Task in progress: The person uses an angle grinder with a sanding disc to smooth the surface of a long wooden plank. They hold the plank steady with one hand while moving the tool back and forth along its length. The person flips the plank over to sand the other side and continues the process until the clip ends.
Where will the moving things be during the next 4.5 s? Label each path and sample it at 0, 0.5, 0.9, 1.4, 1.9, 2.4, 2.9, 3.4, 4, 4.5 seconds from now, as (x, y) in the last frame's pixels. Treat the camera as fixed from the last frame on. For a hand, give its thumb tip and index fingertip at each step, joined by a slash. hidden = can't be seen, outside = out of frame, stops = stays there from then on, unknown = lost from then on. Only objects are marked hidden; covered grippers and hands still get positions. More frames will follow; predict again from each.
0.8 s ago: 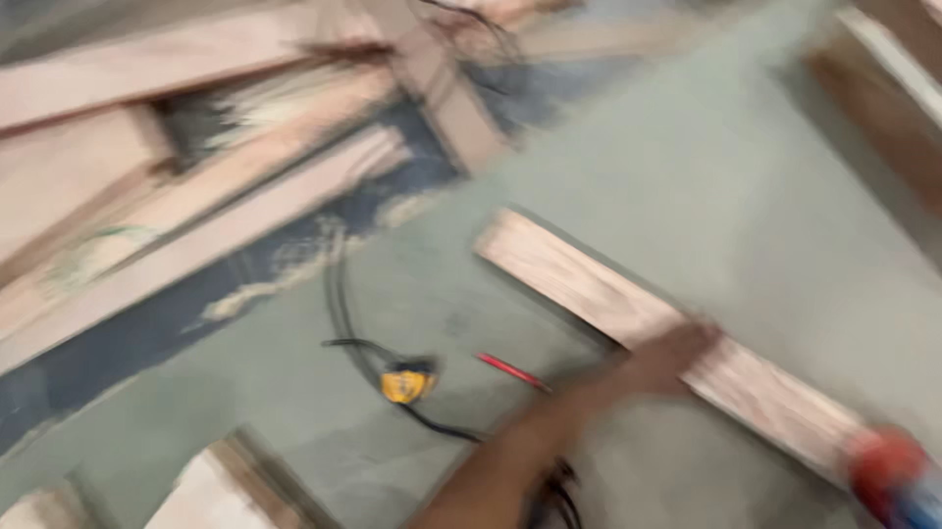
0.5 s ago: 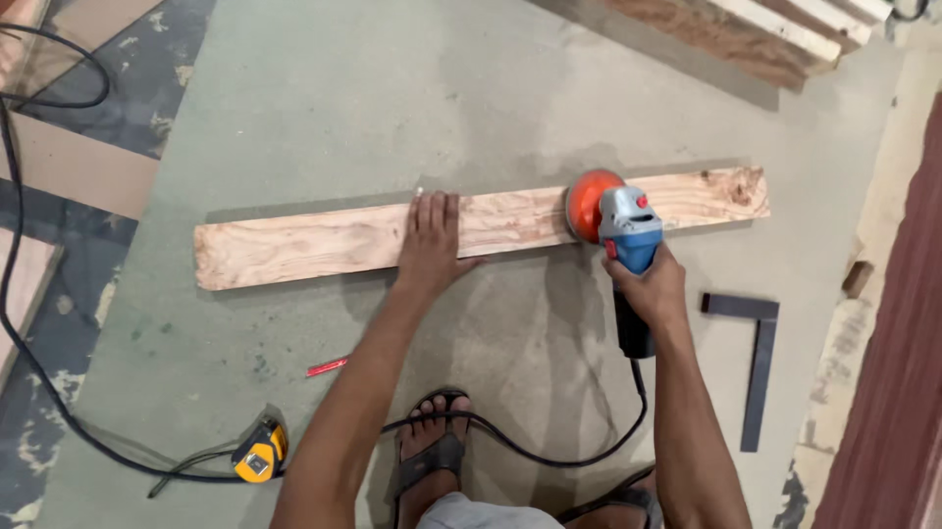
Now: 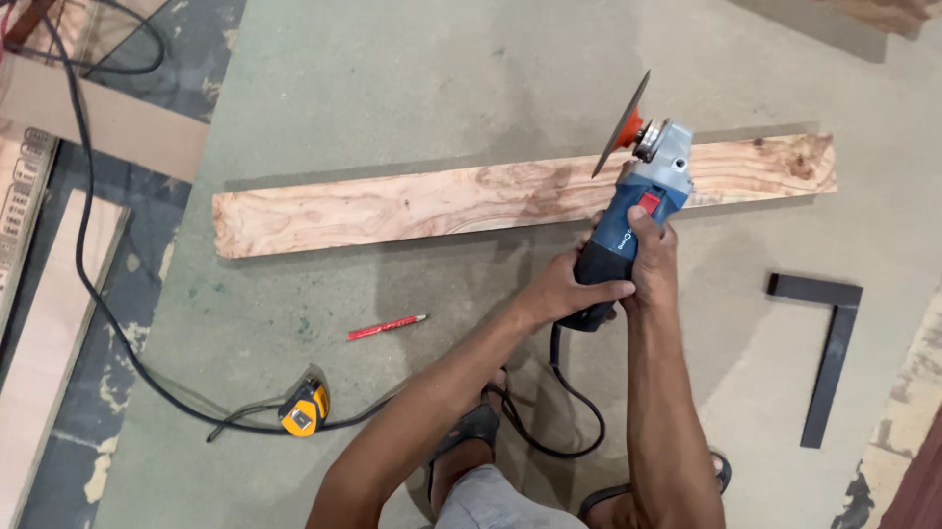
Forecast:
blue angle grinder with sanding disc: (637, 209) (649, 184) (621, 187) (611, 189) (613, 183) (586, 189) (605, 204) (618, 217) (642, 123) (631, 184)
left hand: (627, 291)/(618, 276) (643, 282)/(608, 254) (625, 275)/(593, 250) (618, 275)/(587, 254) (616, 273)/(585, 248) (589, 280)/(561, 255) (602, 279)/(574, 256) (612, 284)/(580, 263) (611, 190)/(586, 160) (577, 226)/(565, 217)
right hand: (640, 208)/(619, 208) (739, 300)/(818, 197) (905, 384)/(878, 244) outside/(847, 266) outside/(902, 299) outside/(894, 275) outside (894, 322)/(822, 255) (848, 331)/(777, 276) (833, 354)/(787, 304)

